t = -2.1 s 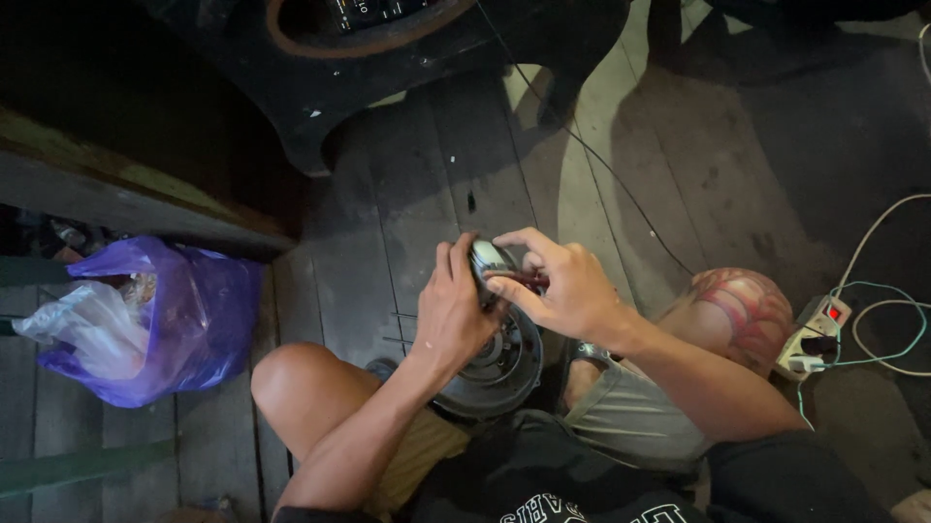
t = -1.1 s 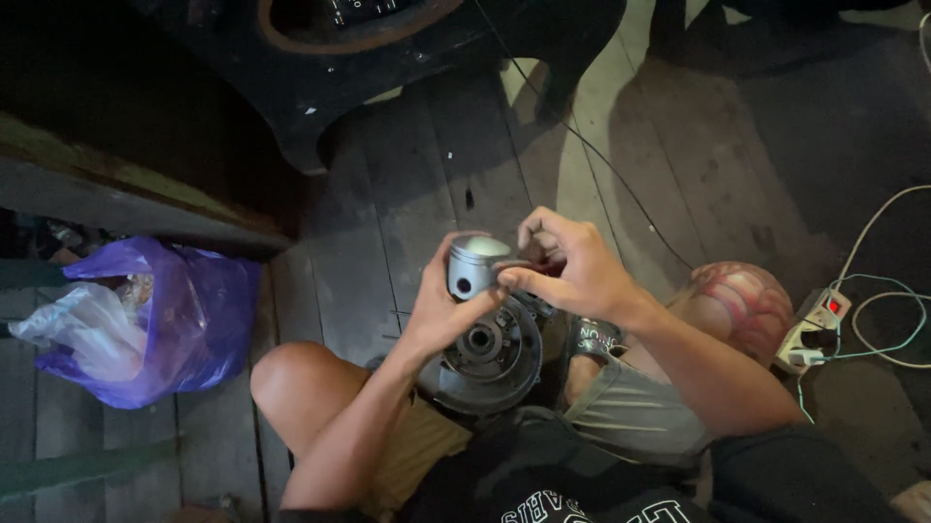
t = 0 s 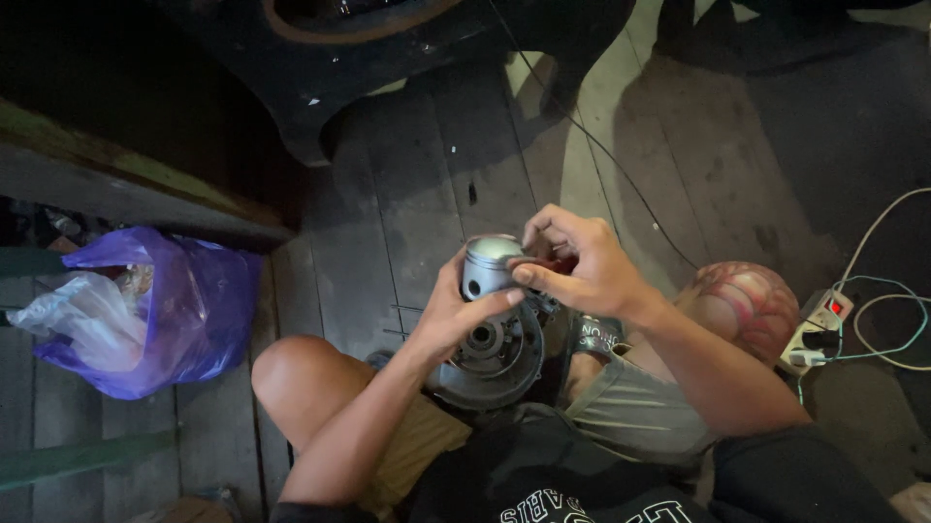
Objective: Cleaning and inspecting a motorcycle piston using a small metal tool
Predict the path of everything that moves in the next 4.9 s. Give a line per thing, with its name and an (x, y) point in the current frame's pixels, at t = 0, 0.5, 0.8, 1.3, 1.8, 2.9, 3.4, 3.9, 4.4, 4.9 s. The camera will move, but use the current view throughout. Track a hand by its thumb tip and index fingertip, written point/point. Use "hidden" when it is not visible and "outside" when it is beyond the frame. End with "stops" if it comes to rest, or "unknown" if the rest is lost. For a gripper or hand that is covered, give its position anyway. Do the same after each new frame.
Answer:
silver motorcycle piston: (490, 269) (498, 280) (490, 275) (475, 274) (457, 261) (490, 272) (490, 268) (490, 267) (490, 269) (482, 263)
left hand: (523, 298)/(509, 247) (534, 322)/(523, 254) (529, 304)/(512, 242) (516, 295)/(490, 242) (500, 271)/(460, 231) (520, 282)/(499, 262) (527, 293)/(509, 269) (524, 300)/(507, 274) (521, 310)/(494, 266) (518, 301)/(494, 246)
right hand: (506, 273)/(526, 249) (528, 242)/(533, 242) (516, 249)/(527, 245) (514, 248)/(519, 261) (511, 252)/(520, 266) (503, 268)/(517, 260) (501, 280)/(514, 264) (496, 273)/(515, 263) (508, 264)/(526, 247) (506, 266)/(517, 245)

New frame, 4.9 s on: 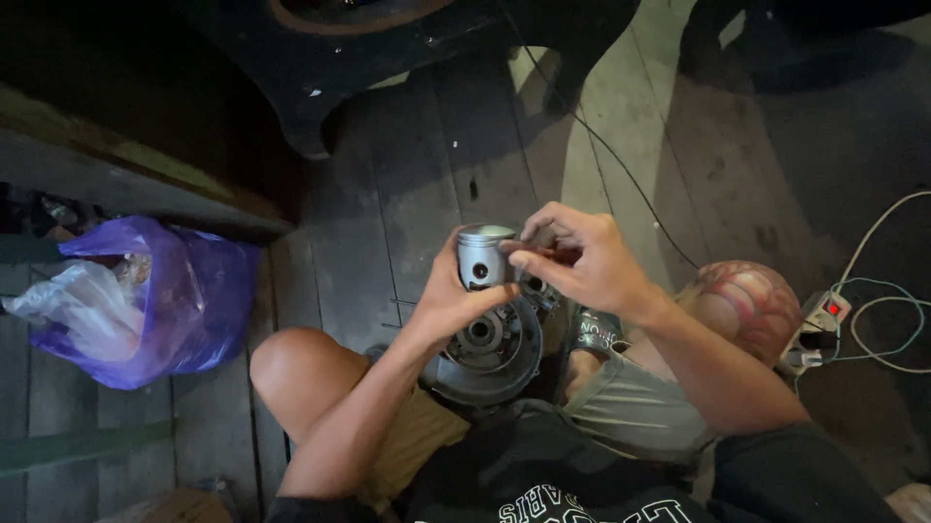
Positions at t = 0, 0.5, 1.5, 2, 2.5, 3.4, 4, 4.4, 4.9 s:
left hand: (520, 297)/(496, 241) (519, 287)/(488, 230) (518, 298)/(492, 240) (514, 290)/(483, 220) (518, 285)/(483, 219) (520, 287)/(499, 232) (453, 228)/(487, 233) (461, 228)/(489, 241) (457, 228)/(488, 242)
right hand: (509, 260)/(521, 240) (503, 271)/(501, 233) (505, 271)/(502, 224) (516, 271)/(516, 209) (507, 268)/(538, 236) (511, 254)/(516, 242) (514, 250)/(522, 243) (495, 279)/(505, 265) (500, 267)/(505, 250)

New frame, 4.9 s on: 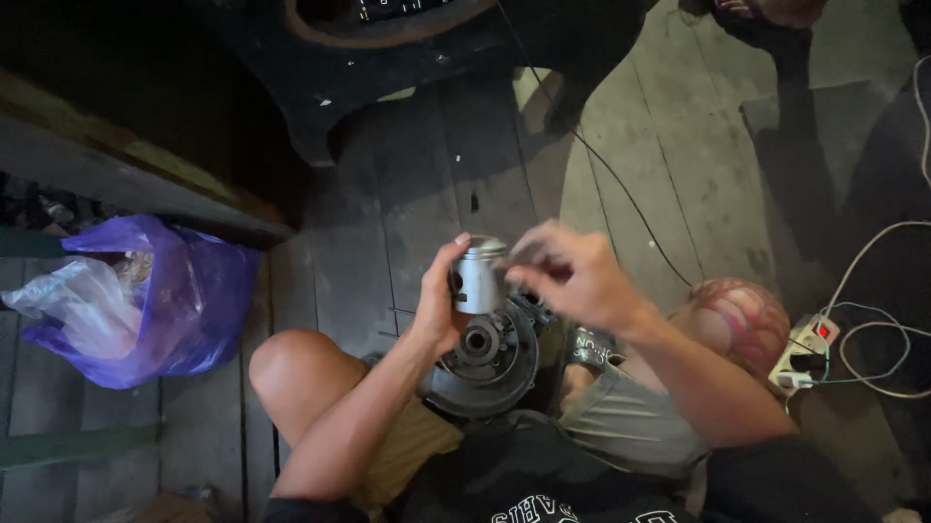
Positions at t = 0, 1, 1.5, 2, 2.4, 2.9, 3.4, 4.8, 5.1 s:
silver motorcycle piston: (477, 276) (479, 277) (480, 280) (481, 277) (480, 281) (481, 281) (481, 282) (489, 258) (492, 263)
small dark red scraping tool: (532, 264) (519, 296) (529, 272) (526, 279) (536, 268) (519, 297) (532, 267) stops
left hand: (461, 237)/(490, 251) (463, 239)/(490, 250) (466, 247)/(491, 250) (460, 240)/(488, 237) (464, 242)/(493, 241) (461, 243)/(489, 240) (462, 247)/(492, 241) (524, 290)/(499, 225) (517, 290)/(493, 223)
right hand: (503, 274)/(508, 258) (492, 312)/(508, 299) (508, 286)/(525, 277) (502, 291)/(516, 281) (516, 274)/(528, 268) (499, 306)/(512, 297) (515, 273)/(528, 269) (513, 265)/(514, 224) (505, 271)/(500, 239)

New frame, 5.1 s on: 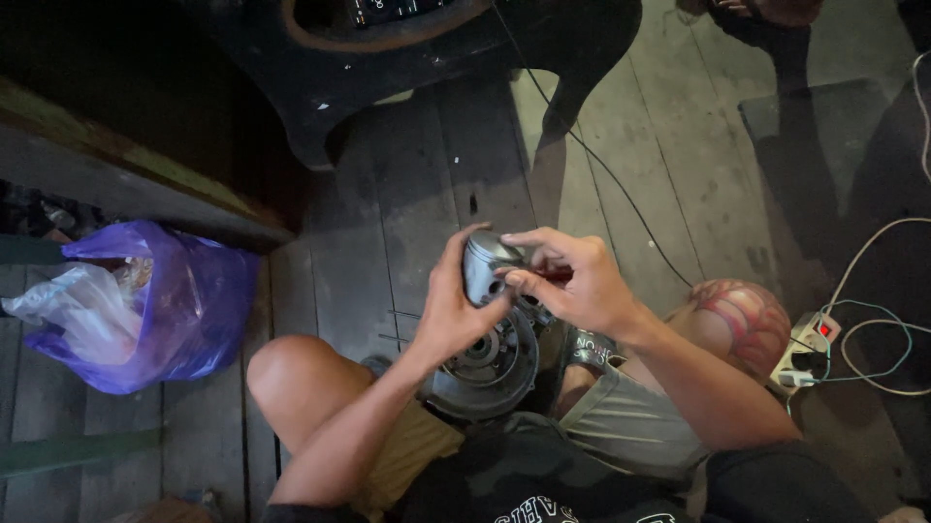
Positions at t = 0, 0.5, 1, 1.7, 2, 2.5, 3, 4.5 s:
silver motorcycle piston: (490, 267) (481, 271) (484, 303) (495, 278) (472, 257) (478, 264) (479, 273) (482, 276)
small dark red scraping tool: (534, 272) (539, 269) (562, 281) (538, 268) (531, 273) (521, 284) (542, 260) (527, 283)
left hand: (516, 294)/(491, 227) (512, 292)/(496, 256) (473, 322)/(503, 283) (503, 313)/(496, 239) (497, 276)/(469, 218) (465, 246)/(475, 256) (464, 247)/(485, 257) (484, 252)/(495, 247)
right hand: (504, 276)/(498, 244) (507, 273)/(499, 247) (519, 311)/(507, 268) (514, 271)/(521, 262) (513, 277)/(525, 269) (498, 293)/(507, 278) (515, 264)/(532, 259) (497, 295)/(515, 283)

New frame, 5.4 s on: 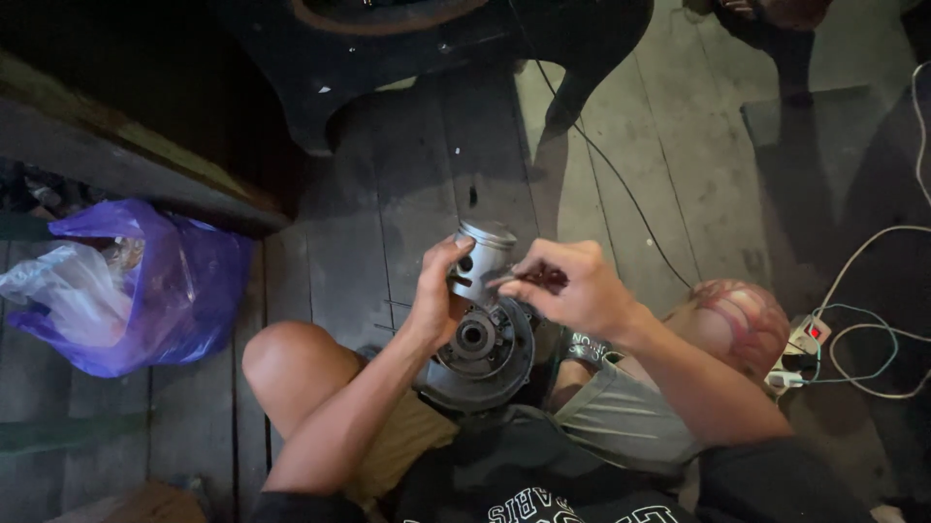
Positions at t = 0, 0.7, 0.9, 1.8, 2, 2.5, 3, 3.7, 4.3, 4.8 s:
small dark red scraping tool: (528, 278) (528, 266) (527, 274) (549, 251) (520, 293) (545, 258) (522, 278) (530, 268) (525, 282) (543, 257)
right hand: (499, 290)/(516, 276) (502, 279)/(520, 268) (502, 286)/(518, 273) (519, 257)/(536, 254) (490, 301)/(508, 290) (514, 263)/(529, 259) (499, 293)/(514, 281) (512, 272)/(526, 266) (496, 296)/(510, 283) (515, 266)/(533, 259)

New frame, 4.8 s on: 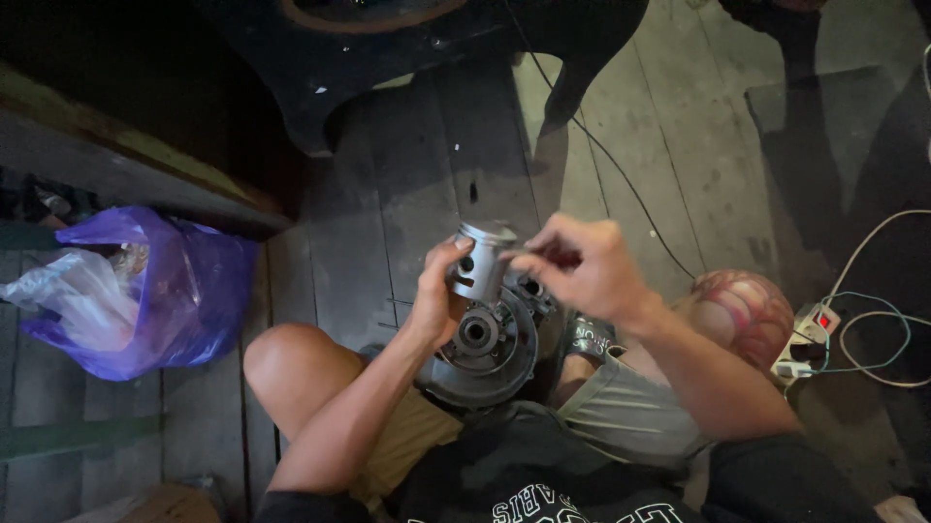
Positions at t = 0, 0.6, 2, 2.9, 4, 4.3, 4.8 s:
small dark red scraping tool: (538, 254) (545, 254) (533, 256) (549, 236) (525, 288) (519, 295) (528, 273)
left hand: (475, 235)/(484, 234) (526, 290)/(506, 242) (515, 282)/(488, 220) (513, 281)/(480, 213) (460, 240)/(483, 228) (475, 245)/(492, 234) (479, 245)/(496, 233)
right hand: (511, 263)/(529, 256) (512, 258)/(529, 244) (506, 263)/(527, 255) (519, 235)/(540, 232) (496, 295)/(514, 282) (493, 303)/(514, 289) (496, 278)/(514, 267)

